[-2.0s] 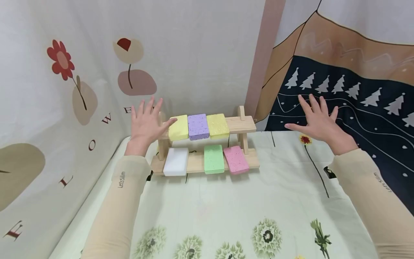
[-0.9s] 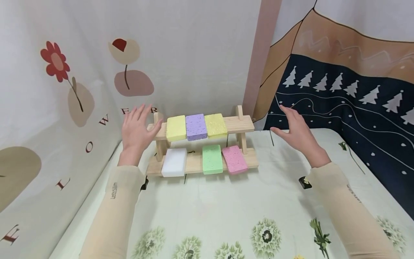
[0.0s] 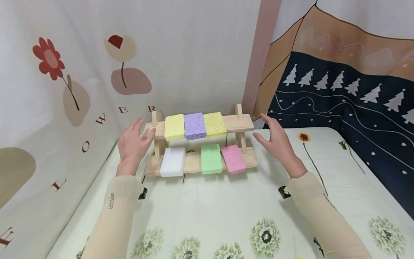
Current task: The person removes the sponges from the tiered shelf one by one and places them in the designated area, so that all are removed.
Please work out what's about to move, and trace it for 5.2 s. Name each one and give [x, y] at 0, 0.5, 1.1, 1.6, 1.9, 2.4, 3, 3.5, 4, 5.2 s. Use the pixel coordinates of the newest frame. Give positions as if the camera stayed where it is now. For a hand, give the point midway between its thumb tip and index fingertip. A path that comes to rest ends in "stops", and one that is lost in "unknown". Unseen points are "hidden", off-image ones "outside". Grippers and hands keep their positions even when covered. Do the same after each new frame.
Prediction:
dark yellow speckled sponge: [215, 124] [215, 124] [215, 124] [215, 124] [215, 124] [215, 124] [215, 124] [215, 124] [215, 123] [231, 119]
left hand: [142, 123] [139, 128] [141, 131] stops
right hand: [252, 124] [243, 129] [237, 129] [231, 131] [227, 131] [222, 132] [219, 129] [219, 127] [219, 128] [240, 122]

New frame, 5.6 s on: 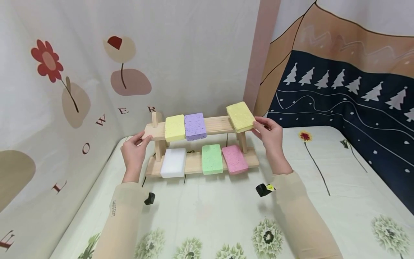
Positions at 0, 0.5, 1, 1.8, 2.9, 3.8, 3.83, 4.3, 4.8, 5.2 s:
dark yellow speckled sponge: [241, 117] [252, 115] [262, 114] [270, 119] [272, 132] [272, 141] [272, 142] [272, 143] [271, 148] [271, 148]
right hand: [249, 120] [260, 118] [270, 119] [277, 125] [278, 136] [277, 143] [277, 144] [278, 147] [278, 141] [259, 131]

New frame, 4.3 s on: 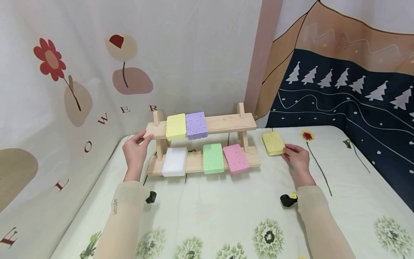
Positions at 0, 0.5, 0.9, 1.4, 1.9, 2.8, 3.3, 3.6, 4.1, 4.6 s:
purple sponge: [197, 125] [197, 125] [197, 125] [197, 125] [197, 125] [196, 127] [201, 126] [210, 124] [232, 125] [246, 125]
right hand: [280, 147] [280, 140] [261, 130] [231, 130] [217, 130] [200, 129] [206, 129] [216, 128] [240, 130] [254, 130]

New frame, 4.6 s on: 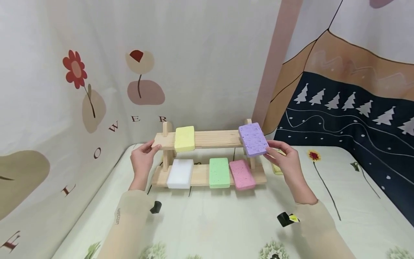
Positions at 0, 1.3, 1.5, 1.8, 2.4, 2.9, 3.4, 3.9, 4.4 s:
purple sponge: [254, 140] [293, 144] [296, 146] [299, 150] [302, 157] [301, 159] stops
right hand: [262, 144] [301, 150] [304, 152] [307, 155] [309, 162] [306, 164] [305, 166] [308, 166] [311, 163]

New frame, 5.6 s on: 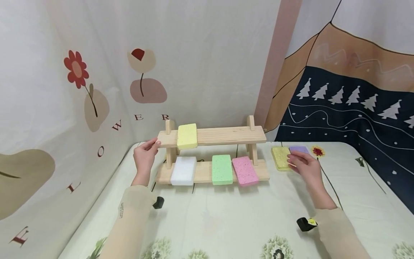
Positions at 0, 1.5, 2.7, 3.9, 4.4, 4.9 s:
pale yellow sponge: [187, 136] [187, 136] [187, 136] [187, 135] [193, 139] [225, 138]
right hand: [286, 154] [232, 145] [203, 142] [190, 138] [200, 142] [234, 143]

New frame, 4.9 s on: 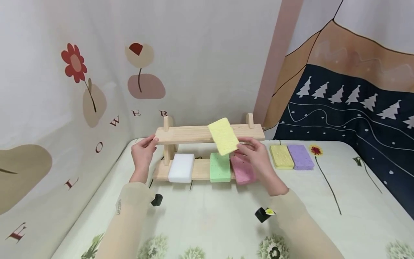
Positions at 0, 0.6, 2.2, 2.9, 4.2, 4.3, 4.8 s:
pale yellow sponge: [224, 136] [283, 139] hidden [321, 156] stops
right hand: [233, 142] [292, 147] unknown

